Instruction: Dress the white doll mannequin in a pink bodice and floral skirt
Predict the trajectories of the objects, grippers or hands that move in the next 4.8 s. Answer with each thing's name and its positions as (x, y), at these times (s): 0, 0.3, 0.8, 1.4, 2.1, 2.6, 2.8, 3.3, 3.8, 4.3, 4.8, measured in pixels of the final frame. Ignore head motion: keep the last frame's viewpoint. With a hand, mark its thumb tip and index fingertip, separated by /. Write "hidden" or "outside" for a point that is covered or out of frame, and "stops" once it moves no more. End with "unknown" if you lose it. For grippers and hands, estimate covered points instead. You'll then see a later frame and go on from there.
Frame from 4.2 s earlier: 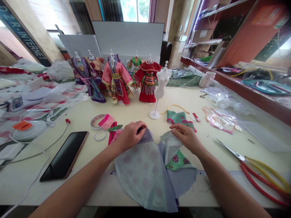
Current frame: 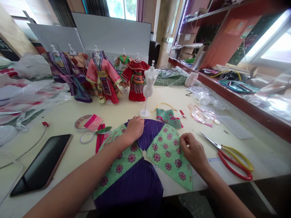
green floral and purple skirt: (143, 161) (143, 159) (144, 157) (143, 156) (144, 158) (145, 156) (144, 156) (144, 156) (141, 154) stops
pink fabric pieces: (93, 122) (93, 122) (93, 122) (93, 122) (93, 122) (93, 122) (93, 122) (93, 122) (93, 122) (93, 122) (98, 114)
left hand: (144, 124)/(143, 124) (144, 117)/(143, 117) (130, 175)/(134, 160) (128, 180)/(133, 164) (141, 170)/(145, 148) (140, 162)/(142, 142) (140, 162)/(142, 141) (141, 166)/(145, 147) (133, 166)/(137, 153) (90, 122)/(88, 122) (98, 110)/(100, 110)
right hand: (181, 139)/(182, 140) (183, 129)/(183, 130) (156, 176)/(155, 172) (159, 169)/(158, 160) (160, 169)/(154, 163) (151, 166)/(148, 156) (151, 165)/(149, 155) (150, 164)/(147, 155) (150, 165)/(148, 157) stops

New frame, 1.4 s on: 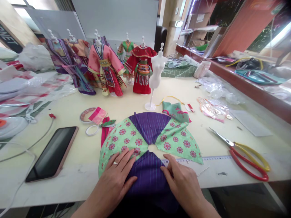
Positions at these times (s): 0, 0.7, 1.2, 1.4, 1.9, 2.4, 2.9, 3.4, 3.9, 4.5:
pink fabric pieces: (98, 115) (98, 115) (98, 115) (98, 115) (98, 115) (98, 115) (98, 115) (101, 107) (104, 115) (104, 114)
wide white tape roll: (88, 115) (88, 115) (88, 115) (88, 115) (88, 115) (88, 115) hidden hidden hidden (82, 104)
left hand: (133, 174)/(138, 158) (147, 164)/(150, 143) (146, 156)/(147, 136) (145, 156)/(147, 135) (147, 160)/(150, 141) (138, 161)/(142, 147) (94, 115)/(92, 115) (102, 102)/(104, 103) (95, 117)/(99, 114) (87, 111)/(89, 111)
right hand: (166, 164)/(164, 156) (167, 165)/(160, 158) (156, 161)/(154, 151) stops

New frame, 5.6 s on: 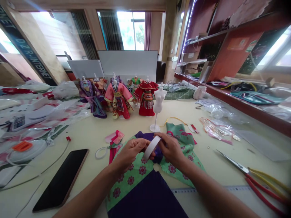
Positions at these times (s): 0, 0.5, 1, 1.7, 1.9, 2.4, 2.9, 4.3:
wide white tape roll: (152, 147) (157, 151) (155, 150) (152, 147) (154, 146) (147, 145) (138, 141) (146, 143)
left hand: (148, 140)/(154, 147) (157, 162)/(160, 167) (155, 155)/(156, 161) (148, 147)/(155, 155) (153, 156)/(157, 154) (144, 142)/(148, 145) (135, 135)/(140, 132) (152, 151)/(155, 148)
right hand: (159, 139)/(154, 135) (159, 145)/(153, 141) (158, 145)/(152, 139) (159, 140)/(154, 136) (160, 137)/(156, 137) (155, 141)/(161, 149) (157, 141)/(164, 151) (155, 149)/(153, 143)

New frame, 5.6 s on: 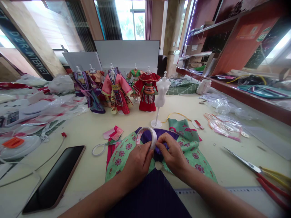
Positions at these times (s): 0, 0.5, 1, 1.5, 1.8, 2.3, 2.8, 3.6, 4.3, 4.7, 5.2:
red and yellow scissors: (262, 174) (262, 174) (262, 174) (262, 174) (262, 174) (262, 174) (262, 174) (262, 173) (220, 178) (190, 181) (181, 178)
left hand: (153, 150)/(155, 145) (151, 148)/(153, 146) (152, 148)/(155, 148) (150, 150)/(152, 138) (151, 148)/(152, 139) (151, 147)/(150, 146) (148, 143)/(147, 146) (149, 144)/(147, 147) (147, 141)/(145, 146) (145, 140)/(142, 145) (146, 141)/(142, 146)
right hand: (158, 142)/(159, 146) (159, 143)/(157, 146) (159, 144)/(159, 143) (161, 143)/(164, 136) (162, 143)/(166, 136) (163, 142)/(168, 135) (174, 128)/(179, 123) (271, 184)/(271, 178) unknown

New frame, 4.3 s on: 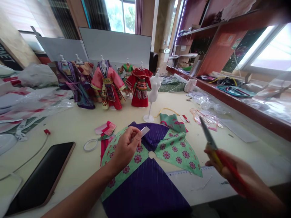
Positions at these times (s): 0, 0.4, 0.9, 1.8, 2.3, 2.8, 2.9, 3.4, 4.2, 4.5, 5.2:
wide white tape roll: (142, 133) (141, 131) (142, 132) (143, 134) (144, 135) (144, 135) (144, 135) (144, 135) (142, 135) (145, 145) (138, 151)
red and yellow scissors: (202, 158) (179, 162) (172, 160) (169, 158) (168, 158) (168, 158) (168, 158) (167, 158) (176, 161) (184, 165) (186, 167)
left hand: (142, 132)/(140, 137) (140, 130)/(138, 136) (141, 132)/(138, 137) (144, 133)/(140, 139) (145, 134)/(141, 140) (145, 134)/(142, 140) (145, 134)/(142, 140) (145, 135)/(142, 141) (144, 134)/(139, 139) (147, 141)/(142, 146) (143, 152)/(139, 158)

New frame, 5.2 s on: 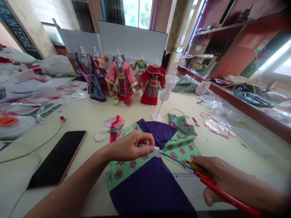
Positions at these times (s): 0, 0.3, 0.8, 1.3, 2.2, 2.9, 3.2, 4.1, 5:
red and yellow scissors: (196, 171) (196, 172) (195, 174) (194, 173) (192, 172) (192, 172) (192, 171) (193, 168) (193, 164)
right hand: (199, 199)/(197, 177) (199, 203)/(194, 175) (197, 203)/(194, 176) (195, 202)/(198, 179) (192, 196)/(199, 180) (192, 195)/(203, 180) (192, 191)/(203, 180) (193, 186)/(202, 175) (196, 187)/(193, 160)

